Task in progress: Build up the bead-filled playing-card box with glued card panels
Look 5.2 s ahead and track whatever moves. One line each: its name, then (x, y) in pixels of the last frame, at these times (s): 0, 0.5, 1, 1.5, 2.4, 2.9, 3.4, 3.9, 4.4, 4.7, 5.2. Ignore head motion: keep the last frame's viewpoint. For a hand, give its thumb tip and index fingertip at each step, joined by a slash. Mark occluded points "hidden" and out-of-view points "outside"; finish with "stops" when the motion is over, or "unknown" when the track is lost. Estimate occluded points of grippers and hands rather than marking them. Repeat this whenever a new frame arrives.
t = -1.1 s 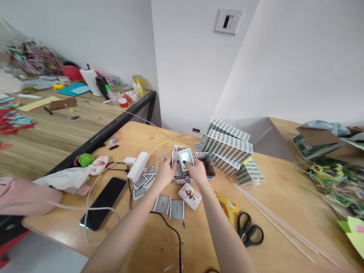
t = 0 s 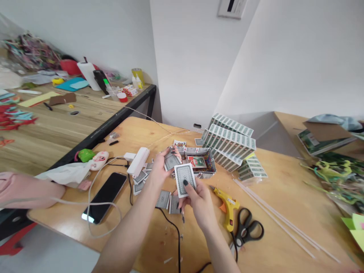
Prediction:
glued playing-card panel: (172, 159) (171, 159) (171, 159) (170, 159) (170, 153) (169, 151) (170, 151) (170, 151) (170, 152) (173, 152) (170, 156)
left hand: (172, 148)/(175, 145) (171, 147)/(174, 146) (171, 147)/(174, 146) (171, 147)/(175, 144) (178, 146)/(180, 147) (179, 146)/(180, 146) (179, 146)/(181, 146) (178, 145)/(180, 146) (178, 146)/(180, 148) (180, 147)/(184, 149) (181, 154)/(181, 155)
right hand: (183, 182)/(184, 184) (182, 183)/(183, 185) (184, 185)/(184, 186) (180, 186)/(181, 191) (181, 187)/(183, 190) (185, 183)/(183, 186) (186, 183)/(185, 189) (186, 182)/(183, 186) (186, 181)/(185, 189) (184, 182)/(184, 192) (180, 184)/(181, 188)

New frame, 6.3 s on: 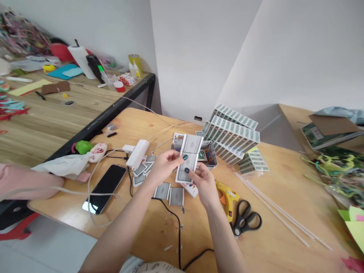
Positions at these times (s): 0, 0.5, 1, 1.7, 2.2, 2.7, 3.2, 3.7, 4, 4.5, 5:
grey-backed playing card: (187, 167) (185, 156) (189, 153) (182, 154) (183, 157) (183, 156) (185, 158) (182, 159) (183, 158) (180, 155) (180, 155)
glued playing-card panel: (191, 147) (182, 141) (186, 135) (181, 143) (184, 148) (184, 148) (186, 153) (183, 151) (183, 151) (181, 145) (181, 145)
left hand: (188, 157)/(184, 158) (182, 144)/(179, 150) (186, 157)/(188, 147) (177, 163)/(173, 145) (175, 164)/(177, 164) (174, 163)/(175, 164) (175, 165)/(178, 164) (173, 163)/(176, 165) (173, 163)/(177, 165) (173, 161)/(174, 162) (174, 158)/(175, 160)
right hand: (188, 169)/(188, 166) (186, 159)/(193, 144) (192, 155)/(192, 146) (187, 163)/(187, 157) (186, 163)/(186, 163) (185, 162)/(186, 163) (186, 162)/(184, 160) (186, 163)/(185, 163) (186, 163)/(185, 163) (184, 161)/(187, 164) (184, 160)/(187, 163)

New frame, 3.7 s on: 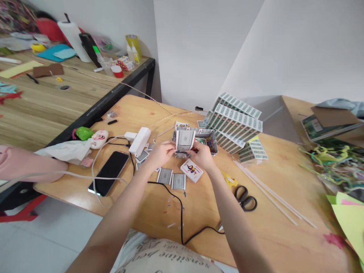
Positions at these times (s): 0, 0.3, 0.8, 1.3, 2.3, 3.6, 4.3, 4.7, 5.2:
left hand: (176, 150)/(179, 152) (176, 150)/(179, 152) (176, 149)/(176, 150) (177, 145)/(177, 148) (177, 157)/(177, 146) (174, 149)/(175, 146) (173, 142)/(175, 135) (175, 146)/(176, 138) (177, 151)/(175, 138)
right hand: (188, 151)/(187, 151) (188, 151)/(187, 151) (186, 148)/(189, 152) (186, 148)/(189, 151) (186, 149)/(189, 153) (180, 134)/(180, 136) (183, 137)/(182, 137) stops

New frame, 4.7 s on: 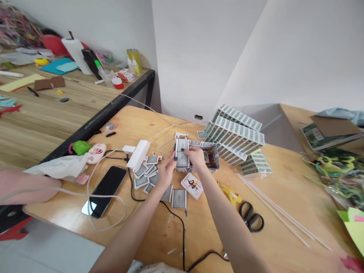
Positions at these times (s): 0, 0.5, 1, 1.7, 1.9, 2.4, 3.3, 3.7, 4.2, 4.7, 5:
grey-backed playing card: (182, 158) (181, 157) (181, 157) (184, 156) (187, 156) (194, 155) (198, 167) hidden hidden hidden hidden
glued playing-card panel: (182, 149) (181, 148) (181, 148) (184, 144) (189, 141) (197, 142) (197, 180) (203, 192) (198, 193) (194, 184) (192, 185)
left hand: (176, 160)/(176, 151) (178, 165)/(175, 152) (182, 167)/(176, 151) (179, 163)/(182, 156) (182, 164)/(186, 156) (186, 165)/(191, 153) (186, 170)/(192, 153) (192, 177)/(201, 179) (189, 179)/(201, 181) (190, 179)/(198, 177) (192, 177)/(194, 182)
right hand: (182, 148)/(182, 149) (182, 150)/(181, 148) (181, 149)/(181, 150) (189, 153)/(188, 155) (196, 157)/(199, 147) (198, 168)/(195, 154) (205, 174)/(202, 165) (203, 182)/(201, 179) (203, 186)/(198, 186) (203, 181)/(196, 185) (196, 183)/(192, 186)

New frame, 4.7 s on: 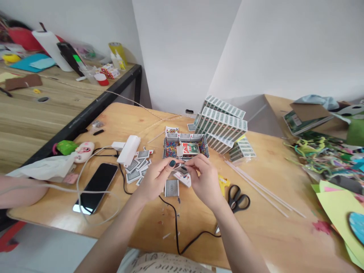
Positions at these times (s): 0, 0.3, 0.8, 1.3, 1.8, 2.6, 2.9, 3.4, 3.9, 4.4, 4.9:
grey-backed playing card: hidden hidden hidden hidden hidden (161, 167) (164, 170) (170, 174) (174, 184) (179, 195) (181, 171)
glued playing-card panel: (181, 170) (179, 171) (175, 173) (175, 176) (170, 182) (161, 171) (163, 173) (169, 178) (173, 187) (178, 199) (180, 173)
joker playing card: (184, 178) (184, 178) (184, 178) (184, 178) (184, 178) (184, 174) (184, 174) (193, 169) (208, 167) (203, 169) (199, 170)
left hand: (176, 166)/(185, 164) (178, 163)/(180, 168) (176, 161)/(179, 165) (173, 165)/(172, 171) (166, 167)/(171, 172) (160, 167)/(158, 158) (163, 169)/(161, 163) (170, 173)/(171, 168) (178, 179)/(180, 173) (187, 196)/(185, 173) (183, 176)/(183, 159)
right hand: (189, 167)/(182, 171) (183, 169)/(179, 172) (179, 170)/(173, 178) (176, 178)/(166, 181) (176, 187)/(162, 179) (190, 179)/(187, 172) (186, 182)/(189, 169) (189, 176)/(190, 173) (197, 171)/(202, 159) (196, 169)/(197, 159) (187, 172)/(192, 170)

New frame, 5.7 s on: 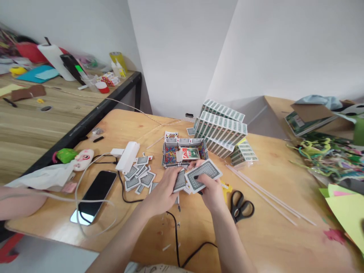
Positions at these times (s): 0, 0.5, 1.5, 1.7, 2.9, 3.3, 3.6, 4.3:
joker playing card: (203, 175) (200, 175) (191, 176) (189, 178) (187, 181) (188, 175) (191, 162) (183, 178)
left hand: (176, 189)/(186, 169) (179, 189)/(187, 171) (170, 184)/(178, 168) (170, 185)/(176, 170) (173, 185)/(177, 177) (183, 188)/(182, 174) (181, 174)/(177, 183) (178, 177)/(176, 188)
right hand: (196, 179)/(194, 169) (193, 179)/(194, 170) (194, 175)/(195, 175) (190, 176)/(192, 178) (186, 177)/(186, 183) (188, 174)/(190, 173) (197, 166)/(194, 162) (190, 180)/(179, 174)

